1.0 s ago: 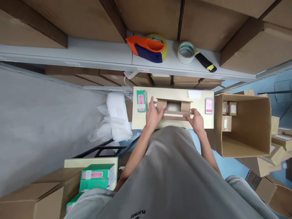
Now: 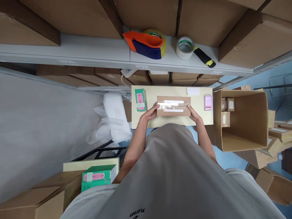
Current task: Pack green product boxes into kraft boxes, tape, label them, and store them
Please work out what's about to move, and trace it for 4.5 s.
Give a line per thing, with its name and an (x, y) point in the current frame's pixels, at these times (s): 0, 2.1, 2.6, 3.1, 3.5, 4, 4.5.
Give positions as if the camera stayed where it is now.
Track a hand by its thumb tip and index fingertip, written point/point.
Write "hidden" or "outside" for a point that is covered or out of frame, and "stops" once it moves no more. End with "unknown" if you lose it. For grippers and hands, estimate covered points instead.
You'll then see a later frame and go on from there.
orange and blue tape dispenser: (146, 44) (146, 44) (146, 44) (146, 44) (144, 41) (161, 77) (170, 96)
left hand: (161, 105)/(163, 100) (161, 101)/(161, 101) (159, 103)/(154, 101) (150, 81)/(151, 78) (145, 56)/(147, 55) (151, 100)/(152, 96) (164, 108)/(165, 106)

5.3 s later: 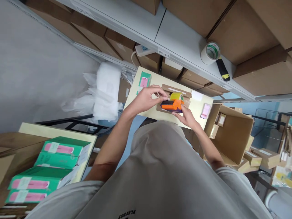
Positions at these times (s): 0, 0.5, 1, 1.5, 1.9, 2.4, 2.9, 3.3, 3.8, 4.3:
orange and blue tape dispenser: (173, 104) (179, 108) (187, 98) (179, 98) (179, 99) (178, 101) (205, 108) (194, 107) (192, 108) (192, 111)
left hand: (169, 97)/(166, 98) (164, 97)/(163, 98) (156, 91)/(154, 93) (153, 92)/(152, 93) (159, 95)/(158, 96) (162, 96)/(159, 97) (159, 96)/(157, 96) stops
right hand: (171, 113)/(171, 106) (181, 117)/(184, 115) (184, 101)/(193, 104) (174, 99)/(184, 102) (174, 99)/(183, 103) (173, 103)/(181, 104) (204, 106)/(212, 112) (191, 108)/(196, 109) (190, 109)/(192, 109) (191, 112)/(193, 110)

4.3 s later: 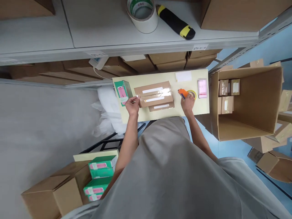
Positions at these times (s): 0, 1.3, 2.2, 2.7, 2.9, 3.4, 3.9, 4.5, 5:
small kraft cardboard box: (155, 96) (153, 93) (145, 90) (151, 96) (153, 99) (149, 96) (149, 94) (156, 98) (125, 141)

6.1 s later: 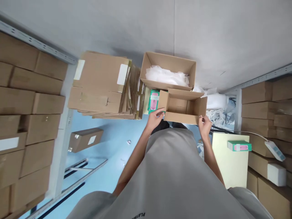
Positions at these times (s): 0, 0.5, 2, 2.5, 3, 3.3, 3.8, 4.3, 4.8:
small kraft cardboard box: (182, 106) (180, 103) (177, 103) (177, 104) (178, 104) (178, 104) (176, 103) (177, 103) (178, 104)
white foam padding strips: hidden hidden (176, 72) (191, 89) (176, 105) (176, 106) (176, 106) (176, 106) hidden
white foam padding sheet: hidden hidden hidden hidden hidden hidden hidden (169, 70) (177, 102)
left hand: (164, 112)/(165, 109) (160, 110)/(162, 107) (163, 94)/(167, 86) stops
right hand: (201, 115)/(199, 119) (197, 110)/(197, 118) (181, 77)/(181, 79) (186, 89)/(193, 96) (184, 107)/(185, 108) (181, 87)/(182, 88) (173, 83)/(173, 79) (178, 74)/(178, 77) (183, 106)/(183, 108)

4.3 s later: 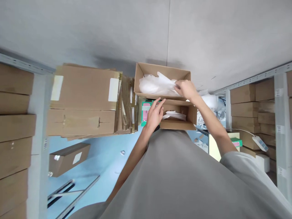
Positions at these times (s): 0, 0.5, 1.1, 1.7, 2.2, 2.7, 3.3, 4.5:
small kraft cardboard box: (177, 115) (178, 116) (178, 115) (178, 117) (193, 144) (214, 166) (234, 176) (234, 175)
white foam padding sheet: (166, 83) (177, 114) (177, 114) (183, 121) (198, 149) (223, 176) (249, 188) (267, 203)
left hand: (161, 108)/(165, 100) (162, 108)/(166, 99) (165, 115)/(161, 105) (159, 119)/(159, 119) (174, 136)/(174, 136) (203, 152)/(202, 148) (231, 162)/(229, 160) (231, 149)/(230, 146)
right hand: (176, 87)/(176, 88) (183, 117)/(183, 119) (197, 119)/(198, 118) (198, 125)/(196, 125) (209, 159)/(207, 159) (223, 185)/(222, 188) (236, 192)/(233, 194) (236, 190)/(233, 189)

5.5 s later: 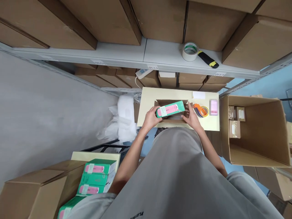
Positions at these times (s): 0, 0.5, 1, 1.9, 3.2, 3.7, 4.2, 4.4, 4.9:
small kraft cardboard box: (172, 117) (171, 114) (170, 114) (142, 130) outside outside outside outside outside
green and pink product box: (170, 109) (172, 113) (170, 114) (141, 130) outside outside outside outside outside
white foam padding sheet: (170, 111) (170, 111) (170, 111) hidden outside outside outside hidden hidden
left hand: (160, 118)/(162, 108) (161, 116)/(167, 108) (157, 113)/(157, 106) (123, 139)/(123, 139) outside outside outside outside outside
right hand: (182, 116)/(187, 101) (181, 115)/(179, 111) (186, 113)/(187, 111) (160, 119)/(164, 120) (31, 208)/(51, 191) outside unknown

